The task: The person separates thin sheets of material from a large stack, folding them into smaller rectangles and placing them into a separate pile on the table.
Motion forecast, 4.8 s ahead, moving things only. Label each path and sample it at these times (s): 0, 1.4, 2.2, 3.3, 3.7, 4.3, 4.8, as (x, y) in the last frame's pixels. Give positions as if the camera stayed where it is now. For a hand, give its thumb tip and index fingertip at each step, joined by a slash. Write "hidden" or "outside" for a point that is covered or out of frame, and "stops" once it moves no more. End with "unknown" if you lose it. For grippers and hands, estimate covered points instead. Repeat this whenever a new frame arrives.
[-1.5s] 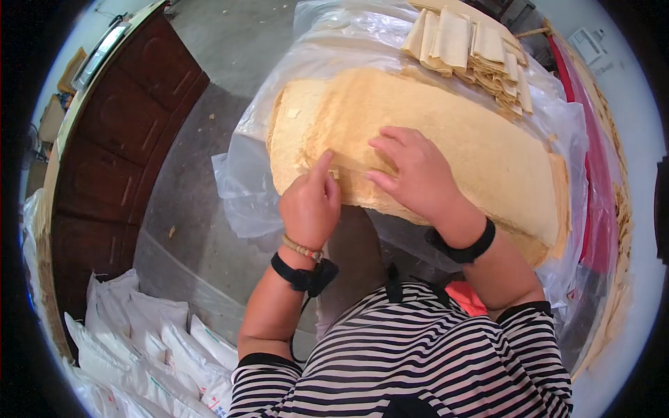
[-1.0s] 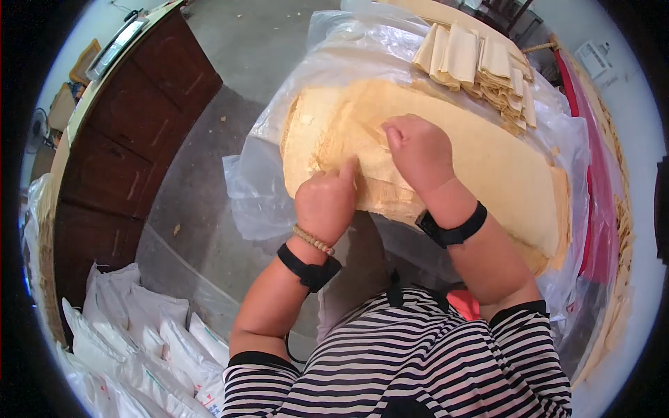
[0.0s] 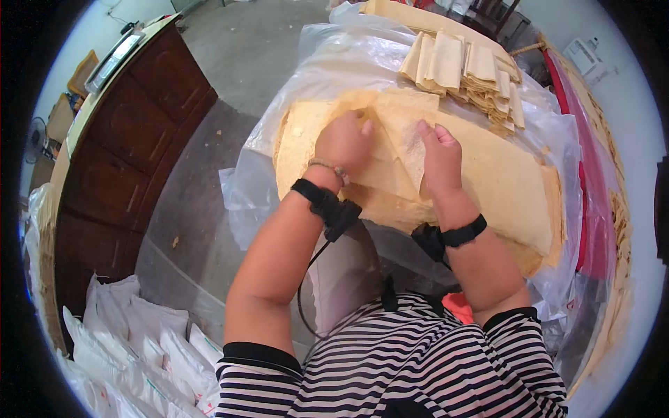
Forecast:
thin pale yellow sheet: (439, 162) (432, 154) (426, 161) (422, 149) (425, 149) (452, 153) (468, 154)
left hand: (365, 125)/(356, 118) (362, 106)/(363, 103) (368, 113)/(367, 111) (349, 97)/(374, 101) (362, 109)/(366, 105) (411, 157)/(417, 138) (448, 169)/(445, 152)
right hand: (420, 122)/(415, 135) (418, 72)/(404, 79) (389, 84)/(394, 88) (377, 70)/(385, 77) (392, 58)/(393, 61) (517, 119)/(507, 115) (488, 158)/(475, 155)

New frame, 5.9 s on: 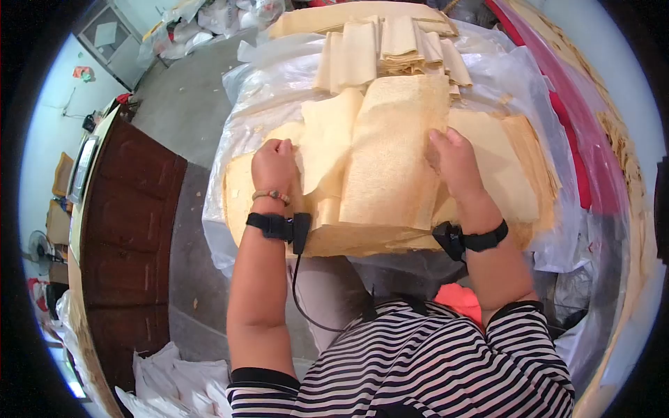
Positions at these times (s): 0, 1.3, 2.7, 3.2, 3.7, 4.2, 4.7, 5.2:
thin pale yellow sheet: (382, 152) (380, 166) (393, 160) (405, 159) (421, 158) (424, 158) (460, 169) (472, 168)
left hand: (290, 136)/(287, 143) (335, 171)/(332, 149) (358, 162)/(360, 145) (360, 159)/(364, 147) (361, 160)/(367, 145) (361, 189)/(359, 174) (420, 189)/(420, 181) (452, 190)/(451, 187)
right hand: (428, 131)/(421, 137) (404, 179)/(407, 177) (450, 132)/(443, 135) (501, 113)/(485, 110) (502, 99)/(492, 99) (512, 169)/(483, 137) (468, 285)/(459, 274) (456, 267)/(459, 241)

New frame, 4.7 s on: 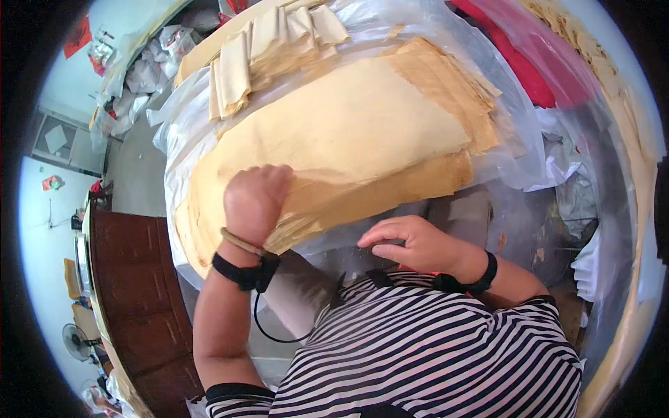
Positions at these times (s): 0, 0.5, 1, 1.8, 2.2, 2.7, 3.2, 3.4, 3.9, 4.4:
thin pale yellow sheet: (319, 136) (331, 128) (333, 126) (342, 116) (340, 99) (308, 106) (304, 140) (300, 140) (297, 135) (308, 138)
left hand: (280, 178)/(280, 169) (314, 162)/(314, 160) (332, 169)/(333, 162) (373, 136)/(370, 131) (321, 78)/(306, 89) (343, 148)/(341, 149) (384, 184)/(388, 162) (389, 187)/(396, 160) (359, 191)/(365, 178) (296, 93)/(294, 87)
right hand: (376, 254)/(364, 245) (352, 238)/(340, 211) (350, 231)/(339, 200) (408, 153)/(410, 132) (400, 134)/(407, 132) (371, 95)/(370, 93) (346, 84)/(351, 83) (344, 83)/(345, 81) (345, 84)/(342, 83) (353, 81)/(340, 81)

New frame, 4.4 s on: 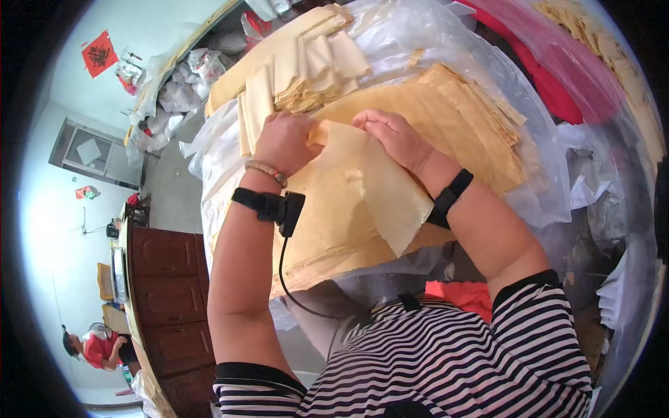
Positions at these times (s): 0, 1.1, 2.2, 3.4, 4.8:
thin pale yellow sheet: (329, 188) (341, 201) (230, 226) (340, 187) (325, 215)
left hand: (315, 143)/(313, 137) (359, 163)/(352, 156) (139, 184)/(145, 178) (334, 179)/(334, 168) (242, 291)/(248, 288)
right hand: (369, 128)/(357, 128) (374, 151)/(364, 148) (369, 163)/(366, 154) (458, 161)/(457, 150) (493, 180)/(479, 170)

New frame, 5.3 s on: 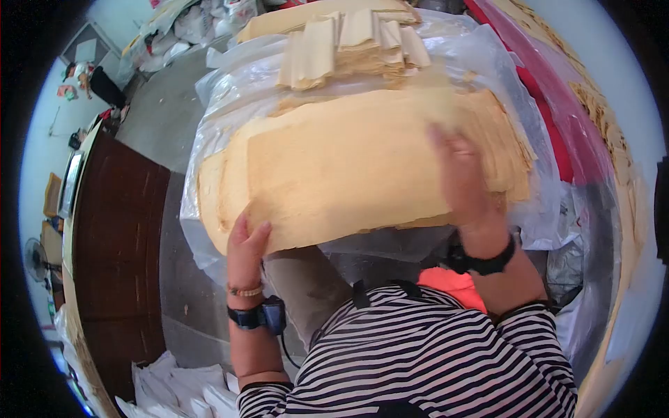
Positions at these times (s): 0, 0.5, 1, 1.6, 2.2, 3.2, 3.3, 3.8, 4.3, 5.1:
thin pale yellow sheet: (350, 167) (323, 167) (366, 154) (393, 157) (394, 155) (411, 163) (413, 160) (408, 158) (355, 40) (322, 46)
left hand: (267, 224)/(262, 202) (258, 224)/(267, 212) (293, 256)/(282, 223) (336, 167)/(335, 156) (357, 164)/(365, 136) (361, 156)/(348, 163) (362, 157)/(349, 162) (390, 142)/(386, 126) (338, 39)/(334, 45) (242, 239)/(242, 224)
right hand: (429, 137)/(419, 135) (279, 239)/(268, 219) (411, 210)/(398, 202) (454, 165)/(457, 168) (438, 191)/(440, 159) (472, 144)/(480, 151) (469, 141)/(478, 135) (426, 178)/(427, 148) (480, 174)/(484, 155) (333, 201)/(325, 179)

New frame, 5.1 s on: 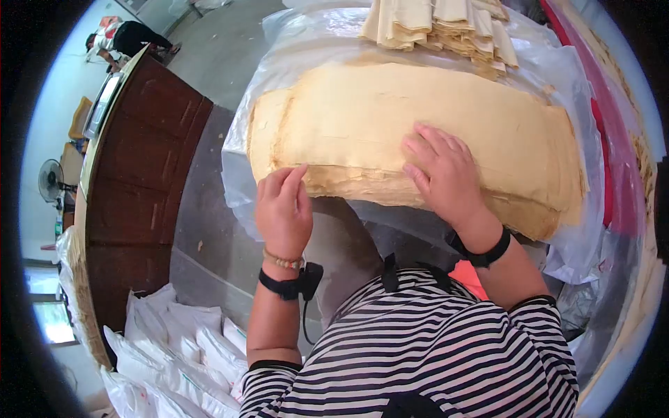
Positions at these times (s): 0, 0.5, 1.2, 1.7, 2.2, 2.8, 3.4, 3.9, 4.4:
thin golden yellow sheet: (402, 125) (402, 125) (402, 125) (511, 142) (512, 141) (512, 139) (503, 131) (506, 138) (503, 133)
left hand: (300, 185)/(305, 168) (335, 151)/(348, 134) (514, 185)/(523, 172) (550, 194)/(550, 187) (555, 200)/(557, 195) (564, 190)/(564, 186) (560, 178)/(559, 173) (564, 156)/(560, 150) (559, 156)/(550, 151)
right hand: (413, 169)/(412, 144) (508, 218)/(511, 204) (572, 205)/(559, 195) (569, 219)/(571, 211) (564, 221)/(568, 212) (562, 221)/(567, 212) (562, 221)/(566, 212) (564, 219)/(567, 211) (561, 165)/(565, 166)

